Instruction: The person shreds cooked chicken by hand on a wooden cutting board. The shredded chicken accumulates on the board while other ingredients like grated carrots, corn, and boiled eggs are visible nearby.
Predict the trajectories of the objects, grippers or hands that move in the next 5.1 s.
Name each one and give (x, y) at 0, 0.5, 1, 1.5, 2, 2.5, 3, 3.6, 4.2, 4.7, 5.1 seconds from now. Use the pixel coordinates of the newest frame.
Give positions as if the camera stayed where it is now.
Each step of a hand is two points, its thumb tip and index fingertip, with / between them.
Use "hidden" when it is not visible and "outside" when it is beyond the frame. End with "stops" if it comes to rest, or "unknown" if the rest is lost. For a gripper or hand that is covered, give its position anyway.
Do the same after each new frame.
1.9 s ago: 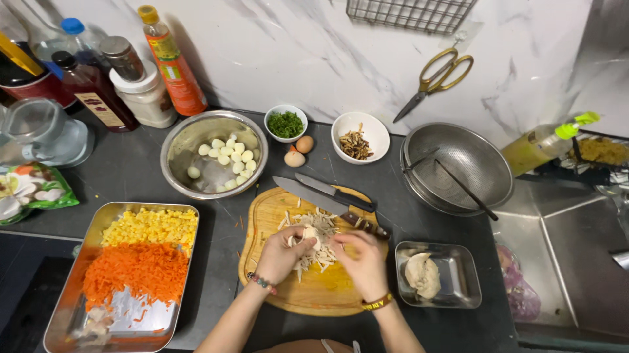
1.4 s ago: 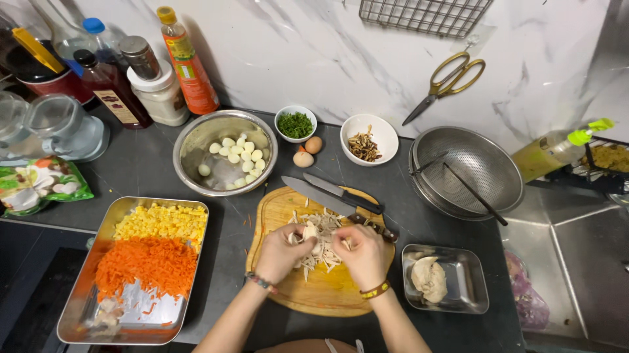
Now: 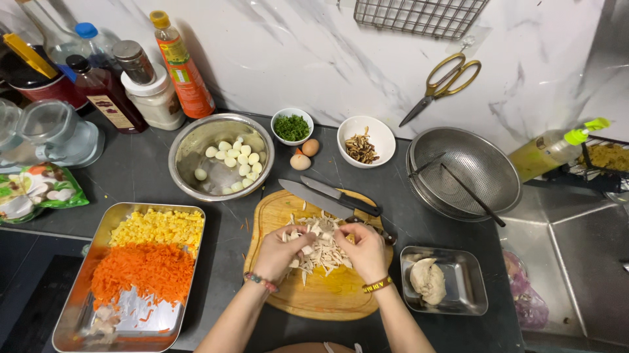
piece of cooked chicken: (305, 236) (313, 239) (317, 236) (295, 237) (313, 241) (318, 234) (308, 239) (317, 232) (318, 246) (334, 227) (324, 230)
left hand: (316, 238)/(310, 233) (325, 242)/(320, 237) (327, 247)/(321, 241) (310, 243)/(306, 237) (325, 240)/(324, 238) (328, 238)/(323, 237) (323, 243)/(321, 238) (325, 240)/(320, 237) (314, 249)/(312, 237) (320, 244)/(319, 237) (325, 241)/(321, 235)
right hand: (333, 235)/(337, 231) (329, 233)/(330, 227) (333, 228)/(329, 224) (345, 234)/(348, 231) (341, 240)/(344, 233) (332, 236)/(331, 233) (324, 239)/(325, 232) (328, 236)/(327, 232) (320, 251)/(319, 240) (334, 228)/(339, 218) (325, 236)/(329, 224)

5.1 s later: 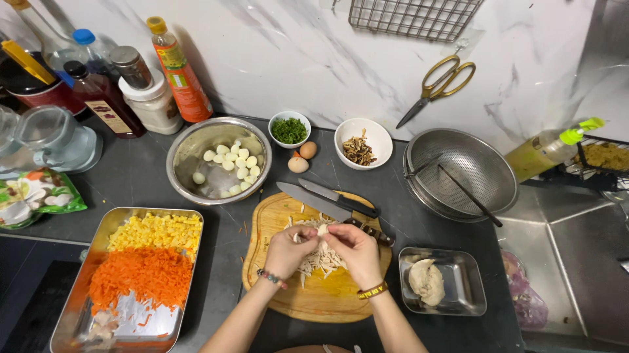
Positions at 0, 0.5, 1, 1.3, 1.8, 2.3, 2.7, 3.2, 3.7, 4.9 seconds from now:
left hand: (323, 243)/(319, 237) (322, 241)/(319, 237) (307, 242)/(304, 240) (322, 238)/(320, 234) (316, 238)/(313, 235) (314, 240)/(312, 236) (319, 245)/(317, 239) (323, 242)/(319, 236) (321, 246)/(318, 241) (319, 239)/(312, 238)
right hand: (322, 238)/(326, 226) (317, 239)/(323, 226) (330, 234)/(335, 223) (326, 236)/(328, 226) (323, 239)/(323, 229) (335, 234)/(336, 228) (322, 240)/(324, 234) (325, 239)/(325, 233) (319, 243)/(322, 234) (330, 235)/(329, 228)

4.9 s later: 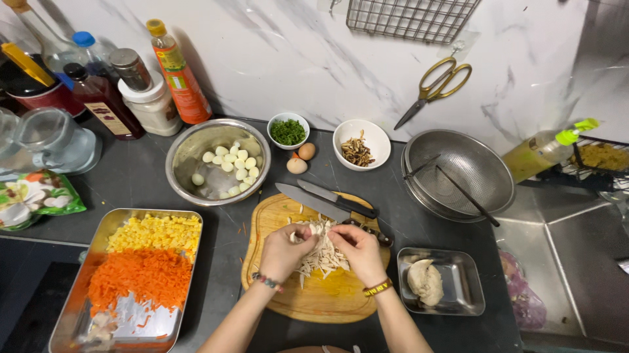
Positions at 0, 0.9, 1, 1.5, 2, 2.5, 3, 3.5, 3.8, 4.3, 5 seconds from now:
piece of cooked chicken: (316, 230) (319, 231) (318, 232) (315, 235) (311, 237) (322, 235) (297, 241) hidden hidden hidden (301, 234)
left hand: (318, 240)/(312, 238) (318, 242)/(315, 236) (318, 241)/(316, 236) (318, 244)/(313, 241) (317, 250)/(313, 247) (323, 245)/(319, 243) (312, 245)/(312, 240) (302, 242)/(299, 240) (295, 241)/(295, 233) (298, 240)/(297, 236) (307, 246)/(305, 212)
right hand: (330, 235)/(328, 229) (320, 243)/(322, 233) (322, 243)/(323, 236) (330, 240)/(332, 235) (335, 237)/(336, 233) (327, 243)/(327, 239) (335, 243)/(337, 237) (334, 237)/(333, 230) (331, 237)/(331, 227) (327, 239)/(329, 234) (310, 250)/(312, 241)

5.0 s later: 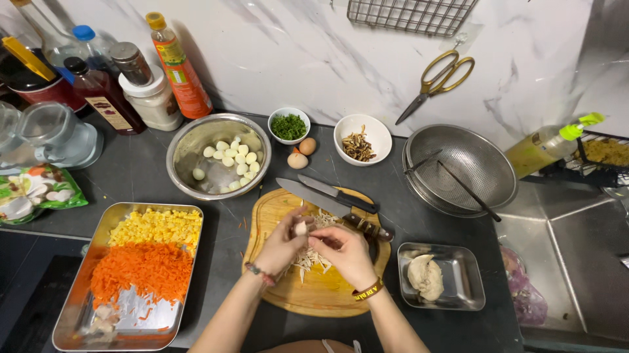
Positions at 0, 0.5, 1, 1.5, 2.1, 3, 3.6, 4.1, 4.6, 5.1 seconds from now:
piece of cooked chicken: (301, 228) (315, 232) (300, 229) (321, 226) (318, 231) (312, 230) stops
left hand: (306, 240)/(305, 207) (319, 246)/(315, 233) (306, 236)/(298, 223) (323, 237)/(317, 230) (318, 239)/(317, 236) (310, 234)/(308, 225) (310, 231)/(304, 222) (318, 237)/(315, 232) (317, 234)/(310, 225) (313, 240)/(308, 233)
right hand: (309, 244)/(311, 235) (319, 240)/(325, 236) (338, 226)/(340, 220) (327, 232)/(328, 224) (323, 235)/(321, 231) (322, 236)/(320, 228) (326, 235)/(323, 227) (323, 232)/(325, 229) (317, 236)/(316, 229) (325, 237)/(327, 231)

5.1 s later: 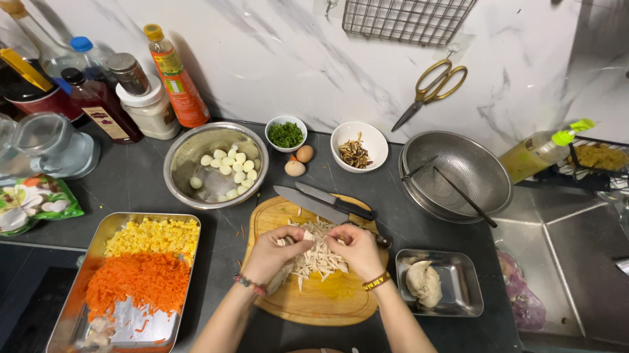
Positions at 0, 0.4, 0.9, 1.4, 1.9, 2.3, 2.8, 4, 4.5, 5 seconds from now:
piece of cooked chicken: (308, 236) (311, 235) (305, 233) (312, 232) (314, 228) (317, 234) (319, 232) (321, 236) stops
left hand: (313, 248)/(308, 240) (316, 244)/(310, 236) (307, 239)/(304, 228) (314, 239)/(309, 230) (317, 234)/(310, 228) (320, 241)/(315, 233) (320, 236)/(314, 230) (323, 243)/(319, 235) (326, 244)/(324, 234) (319, 245)/(315, 234)
right hand: (324, 244)/(326, 238) (321, 244)/(318, 234) (332, 242)/(334, 236) (320, 248)/(319, 236) (319, 237)/(319, 227) (320, 242)/(321, 234) (328, 240)/(327, 232) (322, 244)/(325, 236) (323, 246)/(327, 236) (334, 238)/(338, 231)

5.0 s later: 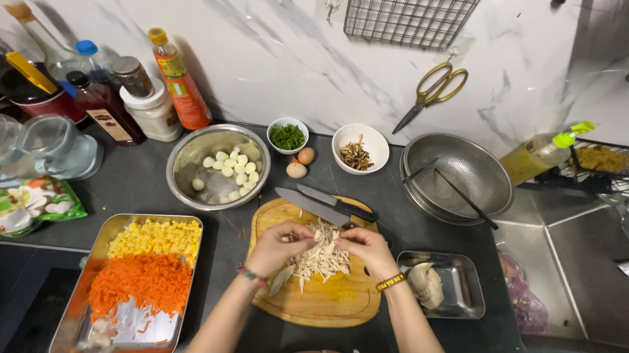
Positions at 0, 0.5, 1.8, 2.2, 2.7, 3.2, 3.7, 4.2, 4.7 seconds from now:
piece of cooked chicken: (322, 238) (327, 241) (305, 234) (312, 239) (312, 243) (295, 235) (309, 236) (290, 232) (304, 237)
left hand: (317, 247)/(314, 237) (315, 251)/(304, 245) (307, 236)/(297, 245) (309, 244)/(312, 238) (310, 253)/(315, 244) (313, 244)/(312, 219) (317, 240)/(315, 231) (305, 233)/(304, 227) (318, 242)/(318, 233)
right hand: (333, 241)/(336, 234) (333, 242)/(330, 233) (334, 237)/(331, 229) (316, 252)/(316, 239) (324, 241)/(326, 234) (330, 238)/(330, 233) (324, 238)/(322, 237) (333, 238)/(331, 235) (324, 241)/(323, 232)

